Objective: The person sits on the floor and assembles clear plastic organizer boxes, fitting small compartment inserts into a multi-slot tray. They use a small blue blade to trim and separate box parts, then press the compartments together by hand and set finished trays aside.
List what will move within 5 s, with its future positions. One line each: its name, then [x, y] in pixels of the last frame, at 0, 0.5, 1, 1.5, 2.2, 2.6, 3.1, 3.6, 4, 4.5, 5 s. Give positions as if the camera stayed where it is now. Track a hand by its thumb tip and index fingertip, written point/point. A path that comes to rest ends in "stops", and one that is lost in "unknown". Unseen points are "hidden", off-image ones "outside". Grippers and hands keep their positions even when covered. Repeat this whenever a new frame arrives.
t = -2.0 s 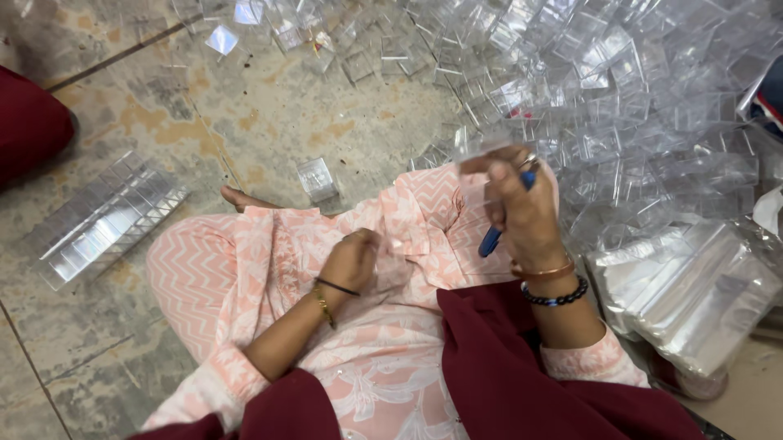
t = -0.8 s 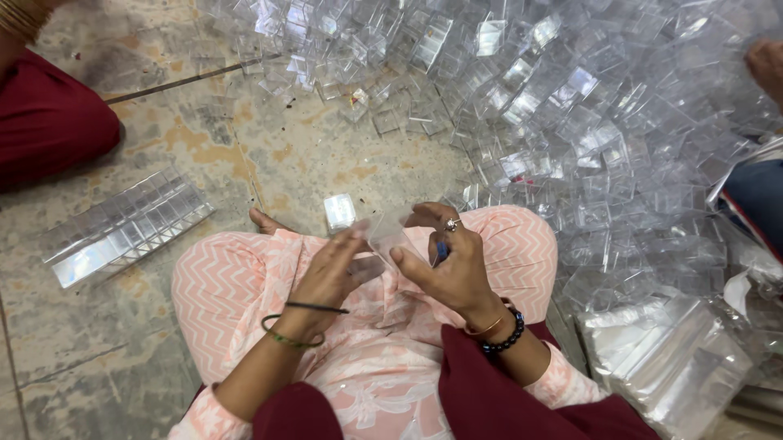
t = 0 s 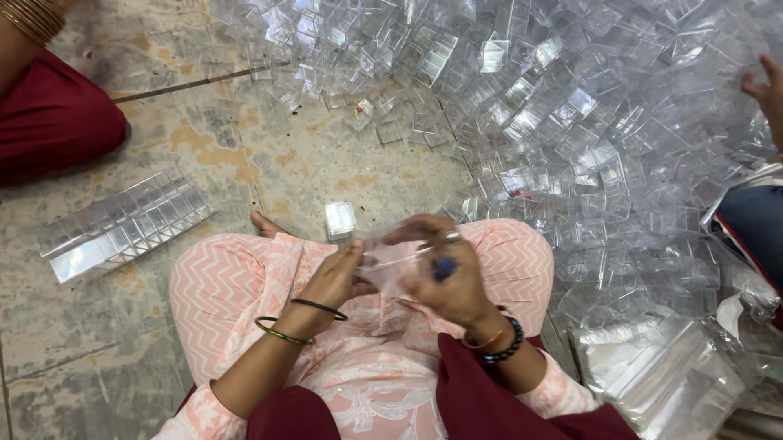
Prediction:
blue blade cutter: [443, 266] [449, 245] [444, 267] [437, 270] [482, 196] [478, 265] [422, 294] [434, 248] [429, 263] [406, 262] [476, 209]
row of joined clear plastic boxes: [389, 263] [385, 246] [384, 243] [386, 260] [330, 271] [370, 261] [374, 262] [380, 291] [376, 290] [363, 276] [324, 272]
small clear plastic box: hidden hidden hidden hidden [466, 209] [422, 247] [396, 248] hidden hidden hidden hidden
left hand: [355, 241]/[376, 246] [366, 241]/[386, 246] [394, 265]/[369, 218] [396, 289]/[369, 232] [310, 255]/[336, 237] [378, 291]/[364, 237] [380, 298]/[367, 234] [350, 252]/[398, 266] [360, 250]/[395, 255] [383, 295]/[365, 236] [294, 232]/[329, 229]
right hand: [398, 264]/[409, 218] [409, 249]/[427, 205] [422, 236]/[409, 222] [403, 265]/[396, 225] [471, 210]/[486, 201] [443, 247]/[437, 240] [394, 285]/[389, 273] [403, 257]/[391, 228] [392, 254]/[381, 238] [375, 279]/[376, 260] [448, 216]/[432, 208]

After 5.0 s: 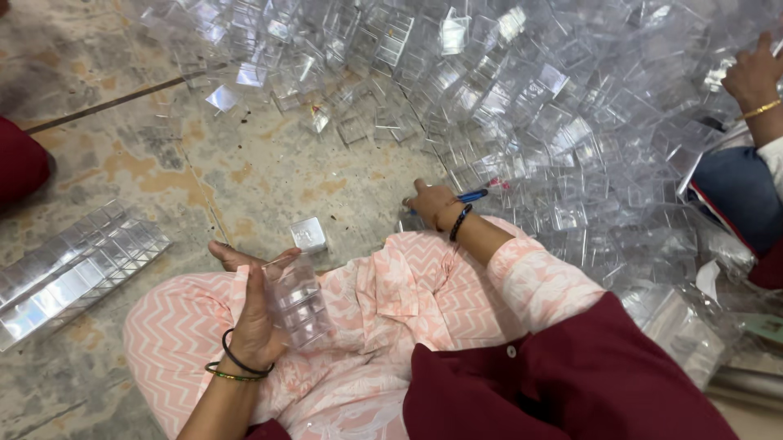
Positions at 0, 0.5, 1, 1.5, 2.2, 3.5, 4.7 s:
blue blade cutter: [453, 200] [421, 188] [397, 170] [407, 310] [396, 284] [375, 268] [380, 275]
row of joined clear plastic boxes: [297, 302] [305, 299] [296, 305] [349, 297] [328, 326] [347, 323] [336, 299]
small clear plastic box: hidden [401, 199] [376, 184] [363, 275] hidden hidden hidden
left hand: [256, 266]/[297, 252] [275, 253]/[300, 249] [274, 260]/[297, 261] [362, 318]/[356, 238] [346, 317]/[351, 281] [320, 265]/[345, 251] [331, 320]/[347, 306]
right hand: [425, 211]/[407, 205] [394, 196]/[394, 183] [372, 181]/[385, 176] [380, 239]/[376, 286] [363, 325]/[359, 264] [346, 270]/[363, 272] [340, 299]/[356, 241]

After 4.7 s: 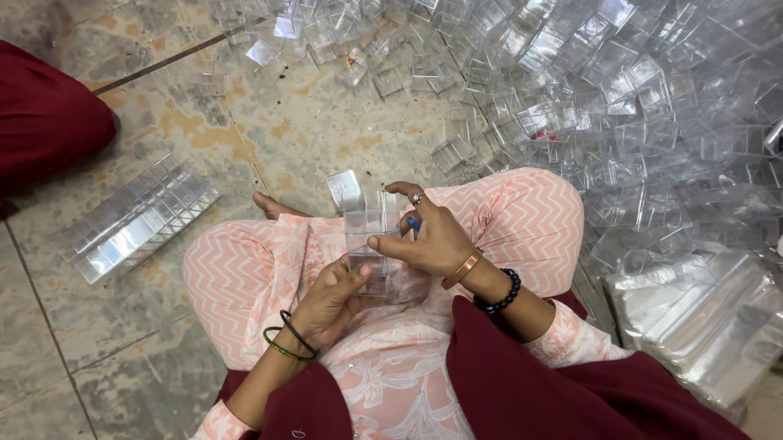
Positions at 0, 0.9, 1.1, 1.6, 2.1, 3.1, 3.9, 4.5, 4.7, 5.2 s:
blue blade cutter: [414, 224] [417, 211] [411, 219] [414, 206] [433, 191] [426, 230] [400, 240] [416, 195] [407, 193] [443, 122]
row of joined clear plastic boxes: [371, 247] [374, 246] [369, 247] [369, 253] [376, 271] [318, 203] [357, 281] [344, 208] [342, 204] [309, 215]
left hand: [365, 266]/[381, 255] [367, 262]/[381, 249] [363, 264]/[376, 250] [363, 266]/[378, 254] [357, 256]/[377, 255] [303, 210]/[294, 186] [333, 246]/[357, 245] [289, 178]/[348, 179] [286, 176]/[354, 185] [264, 200]/[312, 180]
right hand: [374, 245]/[391, 190] [374, 221]/[401, 169] [372, 232]/[395, 179] [371, 217]/[396, 191] [387, 195]/[412, 172] [395, 196]/[407, 176] [369, 267]/[344, 211] [368, 175]/[376, 175] [356, 176]/[364, 171] [422, 151]/[440, 127]

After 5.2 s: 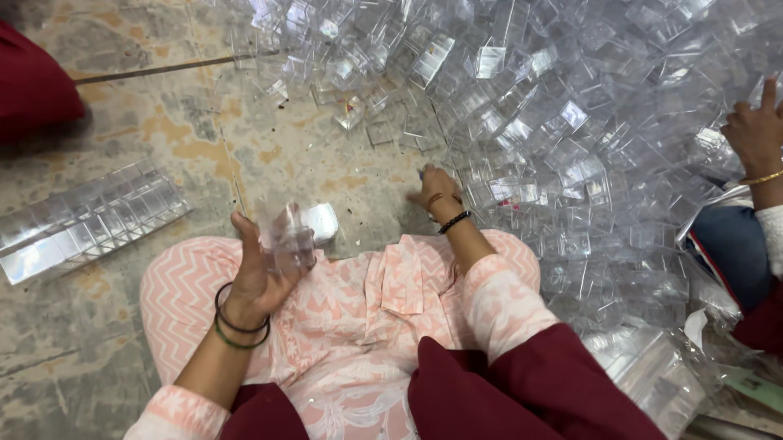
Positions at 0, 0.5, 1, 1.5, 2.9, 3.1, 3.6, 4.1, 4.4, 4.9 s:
blue blade cutter: [423, 176] [435, 178] [463, 238] [464, 263] [476, 193] [441, 201] [439, 246] [439, 250] [409, 259] [403, 271]
row of joined clear plastic boxes: [289, 242] [297, 254] [348, 268] [357, 291] [319, 264] [332, 258] [349, 275] [356, 296] [358, 295] [341, 322]
small clear plastic box: [422, 202] [422, 187] [412, 230] [413, 258] hidden hidden hidden hidden hidden hidden
small clear plastic box: hidden hidden [454, 173] [454, 173] [432, 174] [406, 184] [406, 273] [403, 278] [380, 276] hidden
left hand: [248, 221]/[296, 208] [277, 242]/[306, 221] [364, 291]/[349, 234] [372, 323]/[375, 249] [322, 256]/[313, 220] [347, 277]/[327, 220] [369, 305]/[367, 235] [376, 324]/[371, 252] [367, 310]/[359, 259] [321, 287]/[363, 287]
right hand: [401, 199]/[420, 180] [419, 198]/[426, 176] [422, 253]/[429, 219] [431, 286]/[415, 239] [437, 175]/[444, 171] [418, 177]/[418, 177] [405, 251]/[403, 243] [406, 256]/[406, 248] [386, 263]/[388, 257] [363, 312]/[348, 254]

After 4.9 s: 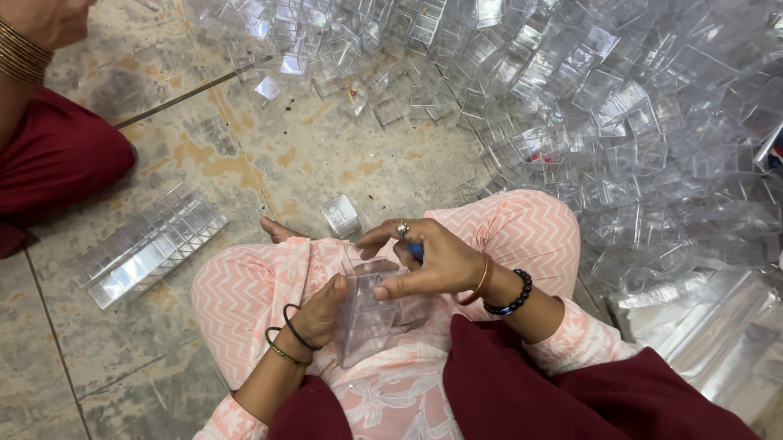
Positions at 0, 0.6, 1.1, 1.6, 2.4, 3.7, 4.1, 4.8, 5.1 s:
blue blade cutter: [416, 251] [467, 145] [420, 139] [386, 124] [373, 107] [427, 46] [474, 49] [515, 177] [497, 230]
row of joined clear plastic boxes: [366, 308] [304, 167] [294, 147] [317, 141] [318, 135] [295, 151] [298, 149] [383, 293] [413, 317]
small clear plastic box: [428, 104] [428, 104] [384, 110] [319, 98] [316, 98] hidden hidden hidden hidden
short strip of clear plastic boxes: hidden [423, 11] [423, 11] [423, 11] [423, 11] [423, 11] [441, 6] [468, 129] [434, 221]
left hand: [341, 277]/[389, 271] [254, 130]/[300, 129] [279, 113]/[300, 123] [353, 161]/[335, 114] [359, 151]/[339, 120] [256, 117]/[302, 116] [259, 115]/[300, 125] [416, 262]/[410, 239] [368, 214]/[368, 175]
right hand: [381, 297]/[360, 242] [431, 112]/[440, 114] [386, 125]/[393, 121] [360, 118]/[358, 135] [348, 109]/[363, 131] [413, 49]/[417, 26] [442, 27]/[441, 8] [498, 139]/[496, 135] [464, 205]/[458, 204]

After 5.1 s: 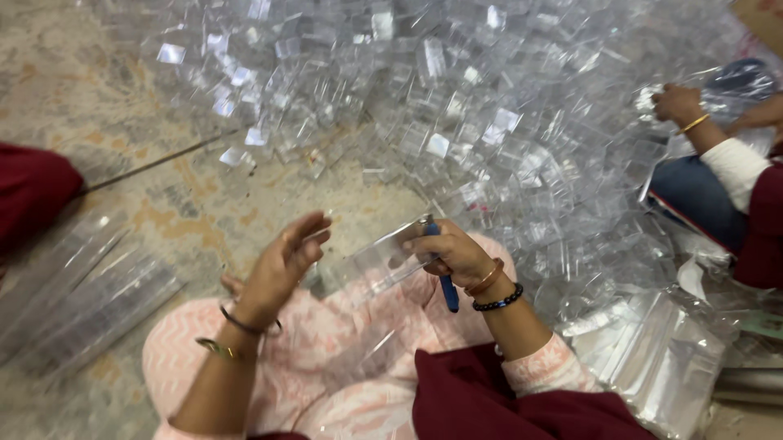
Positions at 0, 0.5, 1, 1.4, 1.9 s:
blue blade cutter: [442, 266] [411, 293] [422, 293] [460, 313] [431, 338]
short strip of clear plastic boxes: [385, 260] [346, 307] [357, 332] [340, 382] [279, 324]
left hand: [326, 259]/[326, 226] [347, 281]/[350, 271] [326, 294]/[361, 303] [315, 336]/[341, 317] [228, 297]/[286, 286]
right hand: [412, 246]/[407, 246] [367, 276]/[368, 274] [393, 258]/[382, 280] [455, 242]/[444, 272] [399, 339]/[408, 349]

